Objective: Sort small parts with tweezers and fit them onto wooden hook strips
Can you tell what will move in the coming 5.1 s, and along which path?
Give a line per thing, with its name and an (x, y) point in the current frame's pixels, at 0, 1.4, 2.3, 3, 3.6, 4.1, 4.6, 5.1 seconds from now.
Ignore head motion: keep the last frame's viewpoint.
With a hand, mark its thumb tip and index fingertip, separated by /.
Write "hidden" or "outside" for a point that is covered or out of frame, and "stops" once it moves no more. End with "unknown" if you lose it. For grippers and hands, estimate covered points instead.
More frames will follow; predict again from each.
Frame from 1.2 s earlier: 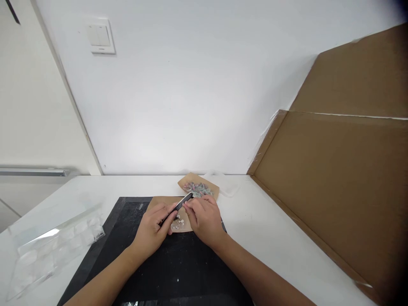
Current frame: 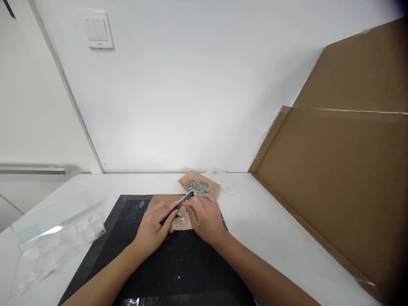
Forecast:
tiny gray plastic part: (184, 202) (189, 198) (190, 197) (183, 204) (190, 197) (191, 195) stops
right hand: (188, 202)/(189, 208) (191, 199)/(192, 204) (191, 199)/(193, 204) (187, 203)/(189, 210) (191, 199)/(192, 203) (193, 196)/(196, 201) stops

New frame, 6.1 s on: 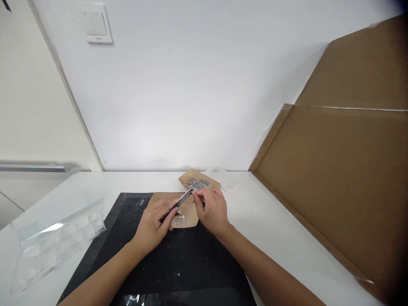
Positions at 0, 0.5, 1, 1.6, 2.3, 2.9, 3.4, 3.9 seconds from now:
tiny gray plastic part: (193, 192) (193, 192) (192, 194) (184, 201) (191, 195) (185, 201) stops
right hand: (193, 195)/(195, 199) (195, 192)/(197, 197) (194, 195)/(195, 199) (188, 201)/(188, 206) (192, 197)/(192, 202) (188, 201)/(189, 206) stops

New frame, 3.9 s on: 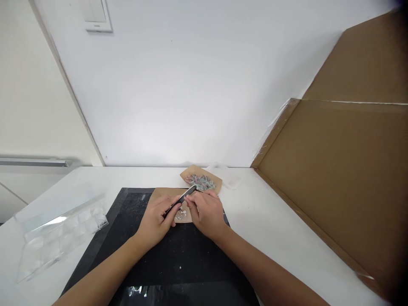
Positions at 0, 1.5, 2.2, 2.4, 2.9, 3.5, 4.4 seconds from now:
tiny gray plastic part: (186, 198) (188, 196) (188, 195) (186, 196) (189, 194) (184, 199) (193, 189)
right hand: (189, 197)/(191, 203) (191, 195)/(193, 201) (190, 196)/(192, 202) (189, 196)/(192, 203) (191, 195)/(193, 201) (188, 199)/(191, 206) (194, 190)/(195, 189)

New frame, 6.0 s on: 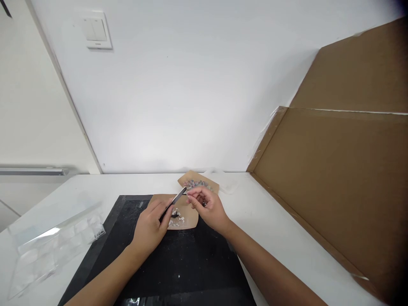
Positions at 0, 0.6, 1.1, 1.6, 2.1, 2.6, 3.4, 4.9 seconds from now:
tiny gray plastic part: (187, 194) (185, 196) (185, 198) (188, 197) (183, 202) (184, 200) (186, 196) (183, 201)
right hand: (190, 197)/(188, 192) (188, 199)/(186, 198) (188, 199)/(187, 200) (189, 199)/(190, 203) (187, 202)/(187, 206) stops

